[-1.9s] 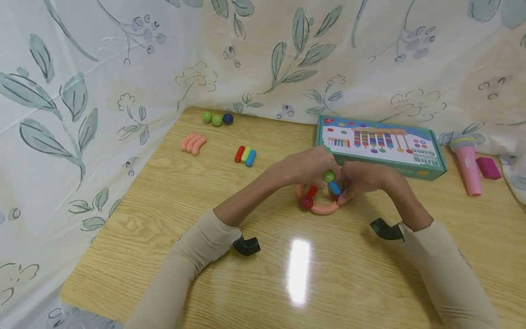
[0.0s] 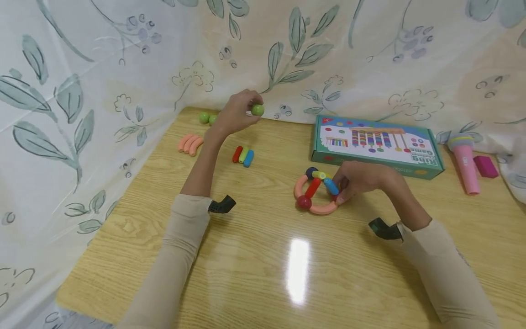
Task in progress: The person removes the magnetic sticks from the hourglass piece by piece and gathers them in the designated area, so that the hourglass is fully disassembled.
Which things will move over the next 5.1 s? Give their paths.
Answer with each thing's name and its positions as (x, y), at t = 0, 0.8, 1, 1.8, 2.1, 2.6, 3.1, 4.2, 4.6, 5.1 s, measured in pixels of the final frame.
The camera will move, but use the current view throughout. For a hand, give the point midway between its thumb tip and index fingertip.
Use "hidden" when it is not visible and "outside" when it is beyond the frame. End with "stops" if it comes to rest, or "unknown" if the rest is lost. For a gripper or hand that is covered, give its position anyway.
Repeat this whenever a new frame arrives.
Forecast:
green magnetic ball: (257, 110) (244, 123) (243, 123) (237, 124) stops
lime green straight magnetic stick: (319, 175) (319, 175) (319, 175) (319, 175) (319, 175) (319, 175) (321, 178) (321, 170) (310, 158) (280, 164)
left hand: (262, 110) (246, 121) (244, 120) (251, 115) (275, 122) (321, 164) (322, 181) (320, 177) (307, 166) (266, 157)

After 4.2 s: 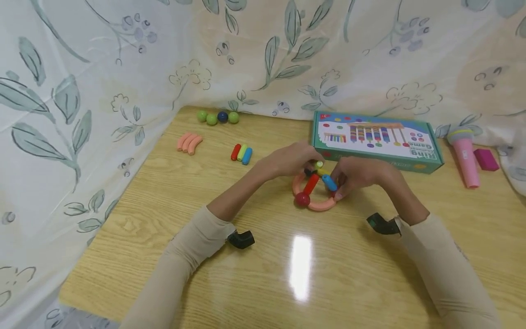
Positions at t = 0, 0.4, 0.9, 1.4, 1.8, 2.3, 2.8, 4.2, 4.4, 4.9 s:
lime green straight magnetic stick: (318, 164) (306, 152) (277, 158) (252, 164) stops
red straight magnetic stick: (311, 185) (311, 185) (311, 185) (311, 185) (311, 185) (311, 185) (312, 182) (299, 165) (286, 154) (266, 158)
dark blue magnetic ball: (310, 170) (310, 170) (310, 170) (310, 170) (310, 170) (310, 170) (317, 168) (324, 175) stops
peach curved magnetic stick: (322, 207) (322, 207) (322, 207) (322, 207) (322, 207) (322, 207) (319, 204) (308, 207) stops
yellow curved magnetic stick: (323, 172) (323, 172) (323, 172) (323, 172) (323, 172) (323, 172) (328, 173) (336, 193) stops
left hand: (317, 171) (303, 160) (263, 152) (259, 158) (259, 157) (290, 165) (308, 194) (299, 171) (293, 156) (268, 164)

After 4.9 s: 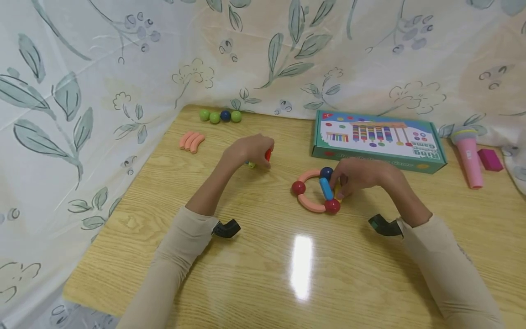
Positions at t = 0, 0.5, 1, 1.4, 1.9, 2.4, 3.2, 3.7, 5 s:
red straight magnetic stick: (268, 154) (264, 157) (258, 161) stops
blue straight magnetic stick: (326, 188) (326, 188) (324, 187) (313, 187) (316, 187) (318, 186) (316, 167) (287, 151) hidden
red magnetic ball: (298, 188) (298, 188) (298, 182) (303, 171) (313, 171) (325, 173) stops
red magnetic ball: (332, 207) (332, 207) (328, 206) (305, 202) (304, 197) (300, 193) stops
dark blue magnetic ball: (326, 173) (326, 173) (329, 173) (333, 181) (338, 190) (333, 200) stops
peach curved magnetic stick: (310, 206) (310, 206) (307, 202) (294, 186) (300, 184) hidden hidden (308, 175) (308, 175)
peach curved magnetic stick: (309, 175) (309, 175) (312, 171) (320, 175) (326, 179) hidden hidden hidden hidden
yellow curved magnetic stick: (338, 192) (337, 192) (337, 196) (324, 203) (324, 204) (315, 206) stops
left hand: (269, 162) (263, 162) (303, 186) (308, 174) (315, 171) (315, 192) (316, 173) (292, 156) (281, 168)
right hand: (337, 197) (337, 196) (335, 196) (329, 206) (338, 199) (336, 208) stops

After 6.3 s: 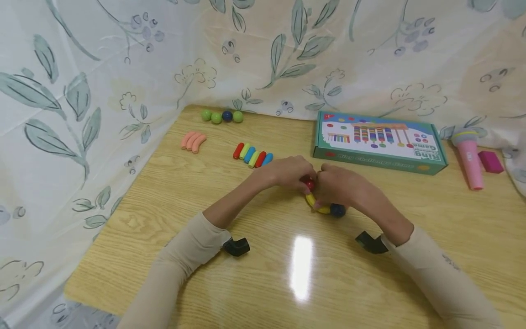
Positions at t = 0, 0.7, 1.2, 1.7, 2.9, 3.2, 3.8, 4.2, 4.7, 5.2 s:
red magnetic ball: (309, 184) (308, 183) (302, 179) (281, 140) (249, 116) (249, 116) (246, 116) (241, 117) stops
dark blue magnetic ball: (338, 209) (340, 212) (341, 211) (340, 211) (340, 211) (341, 212) (347, 210) stops
peach curved magnetic stick: hidden hidden (313, 179) (312, 179) (312, 179) (313, 179) (305, 189) (306, 194) (310, 188) (309, 188)
yellow curved magnetic stick: (316, 205) (318, 206) (318, 205) (318, 204) (318, 204) (319, 205) (327, 213) (329, 218) stops
left hand: (314, 191) (311, 191) (307, 186) (285, 144) (253, 116) (252, 117) (266, 117) (312, 185) (311, 195) (311, 193)
right hand: (320, 204) (321, 206) (316, 199) (315, 197) (317, 197) (316, 197) (315, 203) (325, 186) (329, 191) (330, 191)

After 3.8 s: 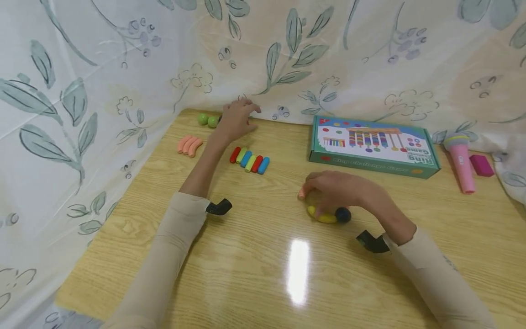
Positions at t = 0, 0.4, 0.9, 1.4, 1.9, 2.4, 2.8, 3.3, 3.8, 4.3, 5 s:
red magnetic ball: (232, 130) (209, 143) stops
peach curved magnetic stick: (302, 194) (303, 199) (308, 193) (306, 192) (305, 193) (280, 167) (223, 146) (201, 146) (198, 151) stops
left hand: (262, 121) (308, 190) (308, 199) (307, 198) (305, 195) (279, 169) (219, 153) (198, 151) (202, 143) (212, 137) (238, 138)
right hand: (311, 208) (321, 191) (325, 196) (326, 195) (324, 195) (325, 195) (324, 195) (324, 195) (324, 195) (324, 195) (316, 193)

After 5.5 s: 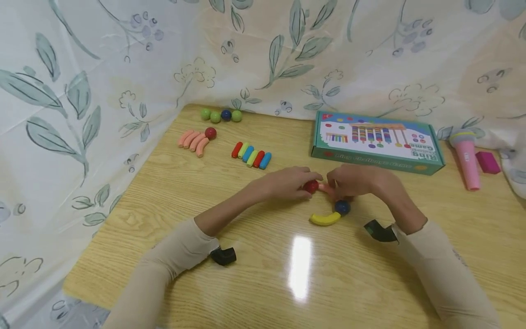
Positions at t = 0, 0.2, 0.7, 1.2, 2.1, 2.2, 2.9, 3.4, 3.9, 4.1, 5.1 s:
red magnetic ball: (311, 186) (309, 187) (307, 185) (306, 184) (252, 115) (251, 114) (246, 118) (241, 119) stops
dark blue magnetic ball: (342, 207) (345, 199) (342, 196) (343, 196) (342, 196) (343, 196) (343, 194) (339, 190) (339, 186) (337, 181) (334, 182)
peach curved magnetic stick: (328, 190) (326, 188) (323, 184) stops
yellow curved magnetic stick: (325, 220) (335, 218) (333, 214) (335, 215) (334, 214) (335, 214) (336, 213) (338, 208) (340, 209) (345, 202) (346, 203)
left hand: (318, 189) (315, 193) (316, 189) (314, 188) (259, 116) (255, 115) (252, 116) (294, 145) (321, 186) stops
right hand: (333, 194) (330, 191) (331, 189) (331, 188) (330, 188) (330, 188) (331, 188) (325, 187) (336, 190) stops

